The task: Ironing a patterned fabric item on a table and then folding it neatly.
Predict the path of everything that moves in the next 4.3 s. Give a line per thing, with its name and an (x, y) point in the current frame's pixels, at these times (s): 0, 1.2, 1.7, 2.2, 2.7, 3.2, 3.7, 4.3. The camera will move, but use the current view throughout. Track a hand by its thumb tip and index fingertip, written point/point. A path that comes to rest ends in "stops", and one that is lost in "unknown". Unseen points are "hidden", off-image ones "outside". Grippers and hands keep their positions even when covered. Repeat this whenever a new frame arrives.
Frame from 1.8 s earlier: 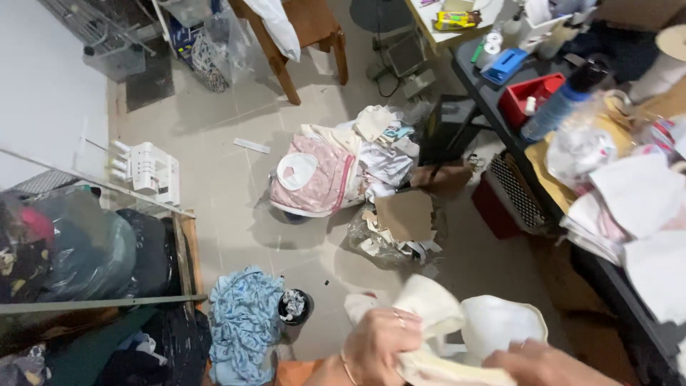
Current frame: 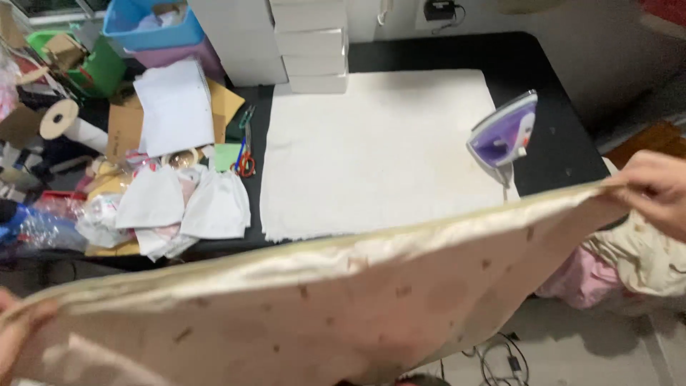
cream fabric with tree and rabbit print: (327, 306) (347, 186) (365, 178) (364, 154) (354, 150) stops
right hand: (610, 190)/(597, 189) (510, 225)/(509, 226) (523, 236)/(529, 236) (479, 196)/(485, 190) (431, 167)/(444, 147) (370, 125)/(372, 106) (423, 148)/(436, 133) (499, 162)/(518, 153)

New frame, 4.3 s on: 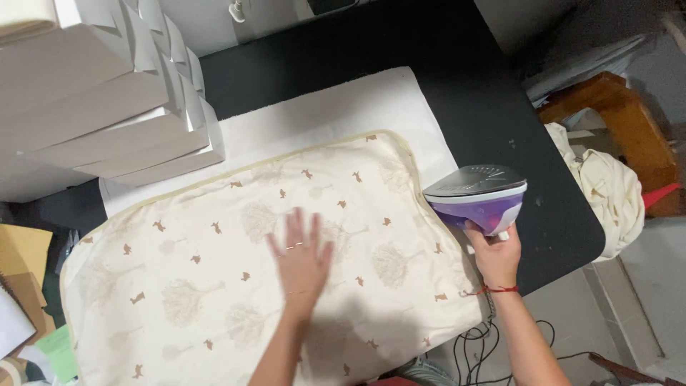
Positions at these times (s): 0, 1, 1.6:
purple and white iron: (479, 202) (497, 149) (492, 149)
left hand: (329, 242)/(316, 213) (379, 140)/(377, 124) (373, 118)/(372, 114)
right hand: (466, 228)/(487, 212) (476, 171)/(503, 157) (483, 217)/(507, 207)

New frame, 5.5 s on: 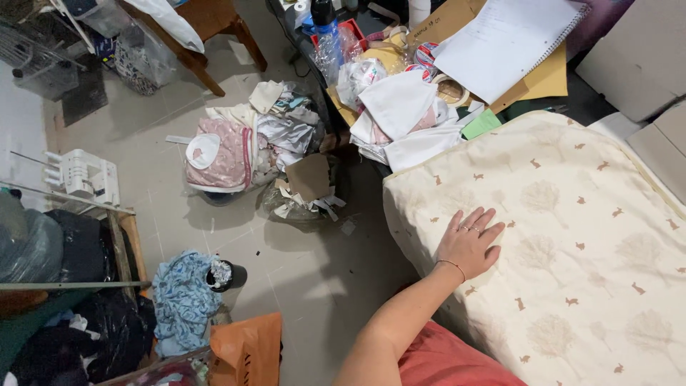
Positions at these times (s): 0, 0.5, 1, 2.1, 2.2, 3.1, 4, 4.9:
left hand: (498, 248)/(503, 224) (498, 248)/(503, 223) (498, 247)/(503, 224) (498, 245)/(507, 227) (500, 246)/(509, 227) (497, 244)/(507, 224) (496, 243)/(506, 225) (464, 221)/(471, 202)

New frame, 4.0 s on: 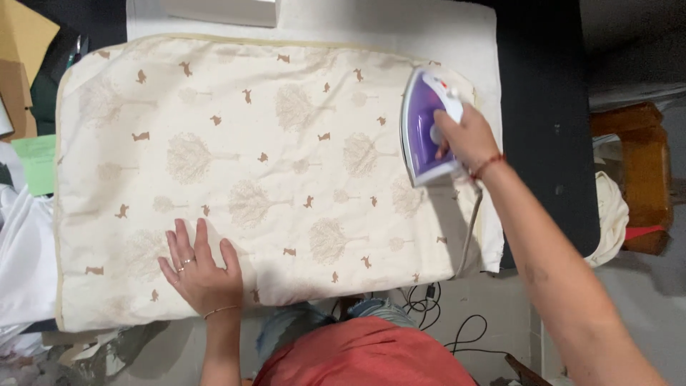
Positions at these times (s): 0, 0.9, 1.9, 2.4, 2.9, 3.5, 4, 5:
purple and white iron: (431, 127) (387, 118) (396, 129) (330, 237) (346, 233) (455, 194) (406, 101) (444, 124)
left hand: (221, 242)/(202, 222) (177, 259)/(153, 242) (172, 261)/(150, 243) (166, 259)/(147, 241) (167, 258)/(149, 240) (167, 258)/(150, 240) (162, 254)/(144, 236) (161, 255)/(146, 237)
right hand: (437, 119)/(444, 122) (368, 113)/(393, 116) (381, 123)/(403, 130) (317, 233)/(321, 232) (337, 232)/(341, 232) (468, 173)/(463, 193) (401, 78)/(405, 101) (444, 99)/(450, 125)

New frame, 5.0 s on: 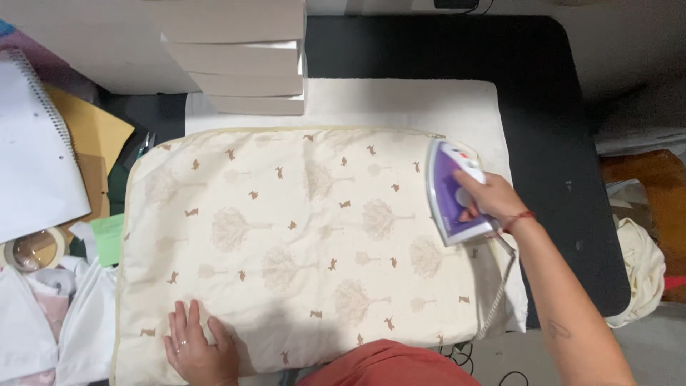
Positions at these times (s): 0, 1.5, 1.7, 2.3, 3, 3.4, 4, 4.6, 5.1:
purple and white iron: (457, 195) (320, 246) (328, 301) (308, 201) (433, 269) (465, 289) (405, 178) (339, 154) (466, 256)
left hand: (206, 319)/(195, 303) (202, 328)/(194, 312) (201, 326)/(193, 311) (202, 327)/(195, 311) (236, 307)/(215, 289) (379, 235)/(366, 206) (284, 161)/(270, 135) (243, 134)/(232, 132) (242, 131)/(233, 127)
right hand: (454, 174)/(462, 195) (317, 226)/(325, 259) (329, 284)/(325, 306) (304, 177)/(304, 204) (435, 260)/(433, 267) (468, 273)/(466, 291) (397, 168)/(414, 183) (328, 151)/(352, 163) (472, 270)/(475, 272)

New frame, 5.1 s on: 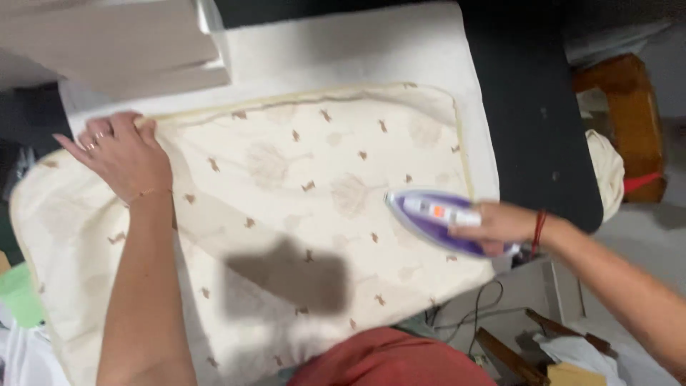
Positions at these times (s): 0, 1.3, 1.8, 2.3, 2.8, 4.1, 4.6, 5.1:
purple and white iron: (447, 222) (403, 319) (463, 220) (470, 262) (457, 221) (392, 243) (285, 225) (271, 363)
left hand: (150, 123)/(135, 121) (262, 353)/(243, 337) (262, 355)/(241, 336) (261, 353)/(242, 333) (262, 353)/(240, 333) (254, 363)/(238, 345) (220, 375)/(189, 366) outside/(145, 381)
right hand: (455, 237)/(458, 237) (402, 331)/(406, 311) (470, 191)/(465, 225) (478, 242)/(468, 265) (467, 193)/(467, 234) (403, 265)/(377, 224) (267, 192)/(296, 223) outside/(299, 375)

